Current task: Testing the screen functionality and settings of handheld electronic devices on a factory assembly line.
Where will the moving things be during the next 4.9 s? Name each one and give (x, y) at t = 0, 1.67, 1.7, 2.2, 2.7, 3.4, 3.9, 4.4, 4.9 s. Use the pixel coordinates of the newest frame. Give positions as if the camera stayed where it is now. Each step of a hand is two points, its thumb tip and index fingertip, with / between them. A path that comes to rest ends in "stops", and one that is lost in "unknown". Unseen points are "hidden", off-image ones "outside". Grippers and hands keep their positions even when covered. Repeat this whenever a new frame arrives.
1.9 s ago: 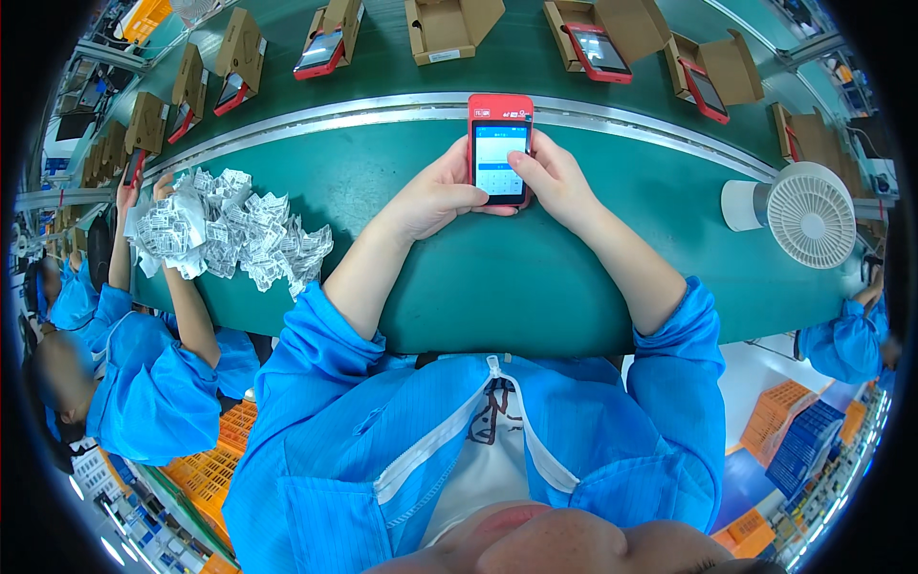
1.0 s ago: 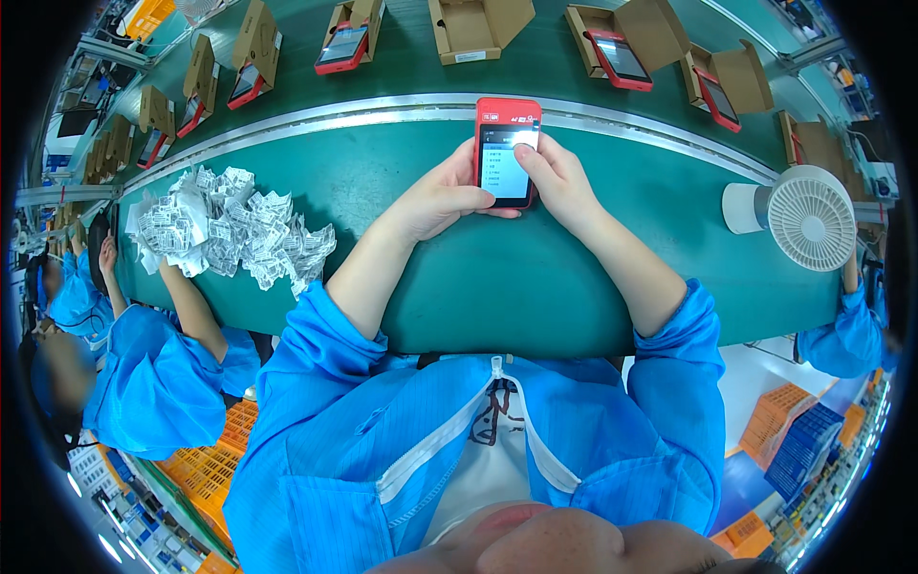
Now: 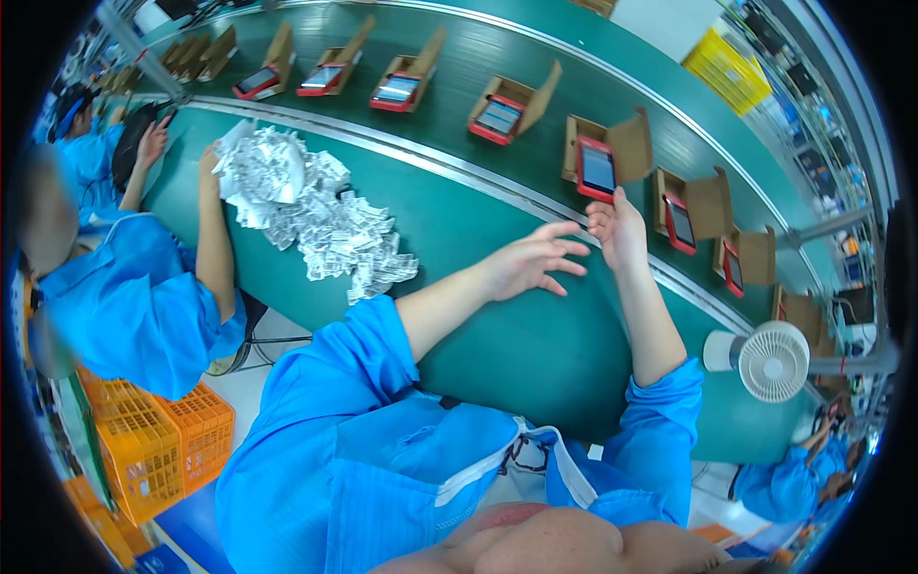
red handheld terminal: (597, 169) (619, 180) stops
red handheld terminal: (496, 118) (552, 198) (552, 204) (551, 230) (551, 238) (547, 238) (545, 238) (545, 241) (539, 216)
left hand: (566, 245)/(584, 231) (516, 196)/(568, 214) (515, 196)/(567, 212) (550, 246)/(563, 215) (549, 273)/(564, 226) (545, 276)/(563, 227) (549, 275)/(565, 228) (549, 273)/(564, 227) (540, 230)/(560, 206)
right hand: (627, 189)/(602, 202) (590, 239)/(573, 225) (589, 243)/(572, 228) (584, 243)/(583, 229) (571, 250)/(565, 243) (573, 248)/(564, 241) (567, 252)/(564, 241) (580, 243)/(565, 241) (583, 247)/(557, 256)

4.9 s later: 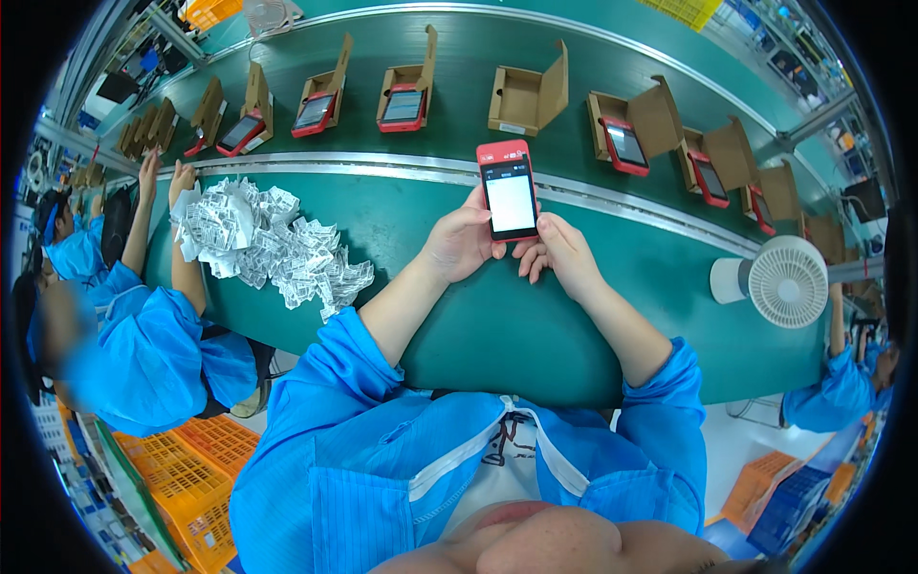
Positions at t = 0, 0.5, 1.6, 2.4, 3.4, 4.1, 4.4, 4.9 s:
red handheld terminal: (508, 191) (541, 118) (578, 122) stops
red handheld terminal: (403, 108) (403, 108) (431, 129) (510, 201) (510, 206) (507, 206) (508, 208) (505, 200)
left hand: (493, 207)/(517, 175) (520, 216)/(541, 214) (530, 238)/(547, 234) (495, 207)/(518, 184) (502, 250)/(517, 189) (505, 246)/(515, 189) (505, 245)/(516, 189) (497, 224)/(514, 179)
right hand: (552, 212)/(529, 229) (572, 125)/(549, 148) (505, 135)/(493, 154) (537, 203)/(524, 195) (528, 206)/(520, 206) (521, 211)/(518, 206) (526, 207)/(519, 205) (541, 199)/(527, 206)

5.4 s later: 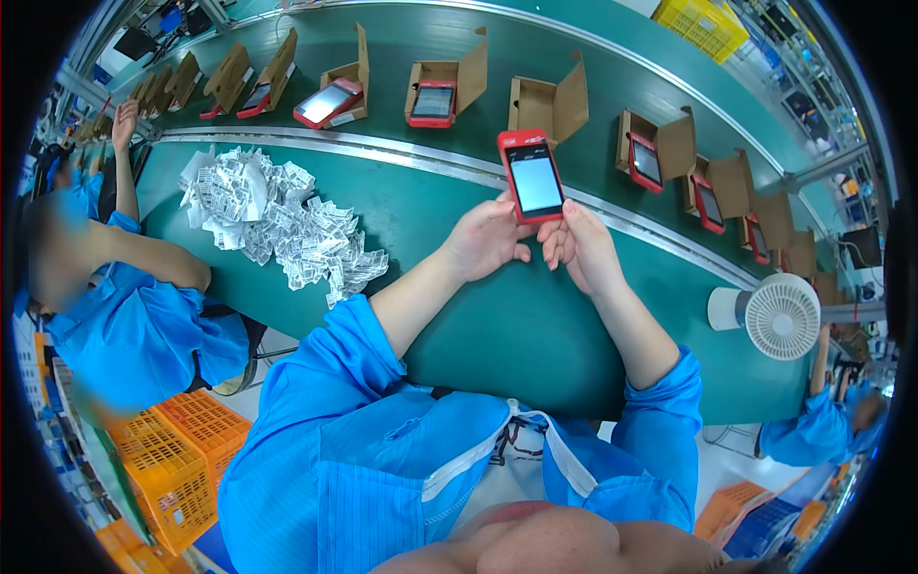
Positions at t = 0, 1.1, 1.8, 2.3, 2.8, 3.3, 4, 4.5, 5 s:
red handheld terminal: (532, 178) (629, 168) stops
red handheld terminal: (432, 103) (441, 113) (527, 211) (533, 214) (533, 232) (538, 229) (531, 229) stops
left hand: (514, 201)/(547, 187) (566, 256)/(533, 284) (512, 184)/(563, 205) (505, 189)/(553, 208) (509, 203)/(547, 223) (521, 227)/(544, 219) (512, 264)/(537, 216) stops
right hand: (579, 199)/(555, 212) (486, 106)/(467, 122) (577, 223)/(554, 211) (572, 219)/(568, 227) (549, 222)/(543, 215) (556, 217)/(541, 216) (543, 225)/(538, 215) unknown

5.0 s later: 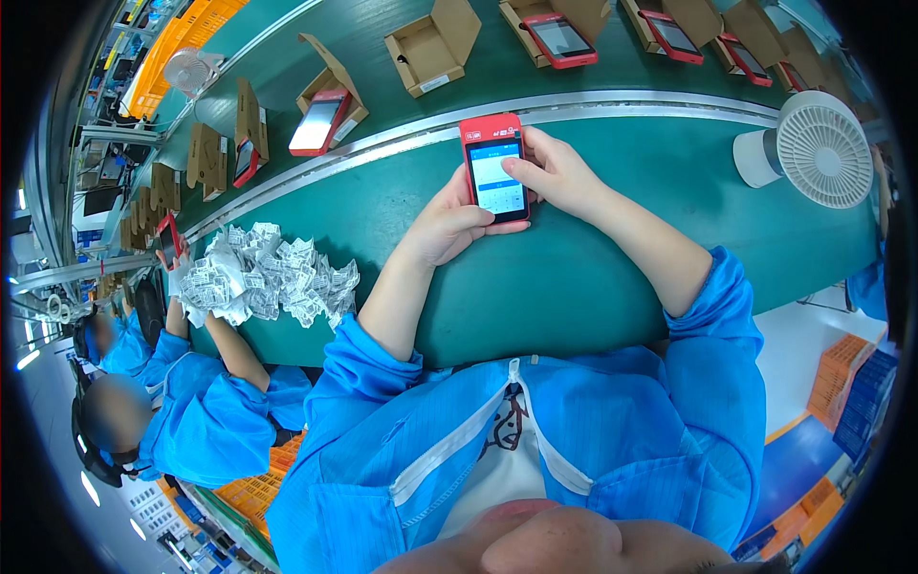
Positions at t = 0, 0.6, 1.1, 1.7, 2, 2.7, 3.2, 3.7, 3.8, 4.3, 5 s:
red handheld terminal: (495, 171) (498, 172) (489, 164) (488, 120) (491, 52) (526, 49) stops
red handheld terminal: (318, 123) (318, 123) (318, 123) (318, 123) (318, 123) (389, 102) (389, 107) (470, 149) (470, 152) (472, 162) (473, 163)
left hand: (497, 218)/(503, 149) (497, 215)/(505, 151) (481, 199)/(494, 141) (452, 170)/(480, 125) (477, 177)/(507, 143) (527, 215)/(546, 214) (510, 188)/(533, 169) (436, 161)/(462, 126) (461, 179)/(463, 129) (463, 210)/(467, 138) (468, 207)/(465, 139)
right hand: (509, 163)/(506, 143) (512, 158)/(505, 145) (518, 145)/(510, 150) (525, 126)/(503, 139) (518, 49)/(509, 71) (391, 110)/(384, 131) (407, 118)/(407, 131) (505, 185)/(509, 171) (508, 165)/(513, 147) (489, 175)/(486, 155) (489, 177)/(485, 156)

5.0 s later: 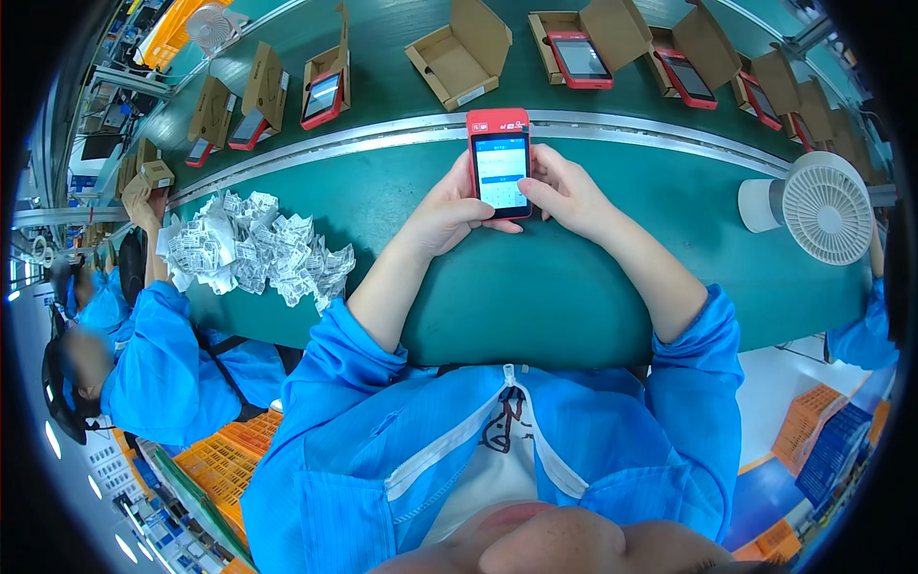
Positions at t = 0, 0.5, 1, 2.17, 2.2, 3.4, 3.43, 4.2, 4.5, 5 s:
red handheld terminal: (501, 165) (502, 170) (499, 168) (501, 172) (502, 170) (540, 41) (540, 38) (581, 53) stops
red handheld terminal: (321, 99) (321, 99) (321, 99) (321, 99) (321, 99) (321, 99) (321, 99) (321, 99) (403, 84) (441, 100)
left hand: (496, 212)/(503, 138) (497, 216)/(505, 142) (498, 216)/(505, 143) (499, 213)/(507, 143) (499, 212)/(507, 142) (503, 178)/(531, 148) (503, 177)/(531, 147) (520, 212)/(523, 236) (522, 212)/(526, 232) (461, 146)/(503, 138)
right hand: (524, 184)/(520, 161) (522, 171)/(522, 167) (522, 167)/(521, 167) (529, 161)/(520, 163) (530, 160)/(520, 163) (560, 38)/(543, 51) (558, 38)/(541, 50) (471, 83)/(455, 110) (445, 80)/(437, 103) (517, 123)/(497, 131)

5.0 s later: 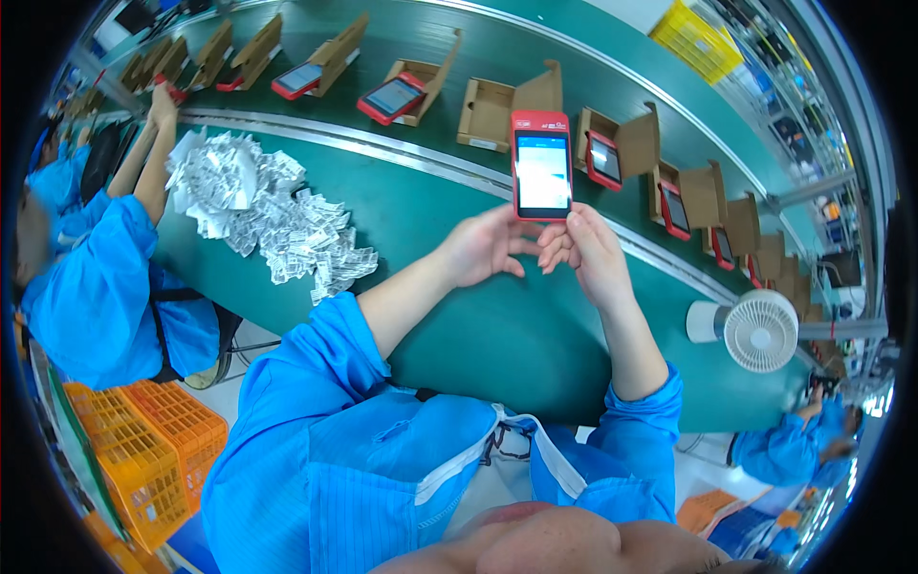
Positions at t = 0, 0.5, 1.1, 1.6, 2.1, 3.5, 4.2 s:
red handheld terminal: (541, 166) (566, 234) (567, 249) (569, 250) (569, 250) (538, 215) (533, 213)
left hand: (518, 205)/(549, 213) (528, 246)/(550, 210) (528, 279)/(547, 226) (528, 279)/(548, 225) (529, 280)/(550, 226) (523, 217)/(545, 192) (517, 197)/(552, 208)
right hand: (581, 211)/(556, 208) (568, 245)/(565, 221) (556, 251)/(548, 235) (556, 250)/(548, 237) (557, 250)/(548, 235) (572, 243)/(544, 251) (576, 240)/(550, 242)

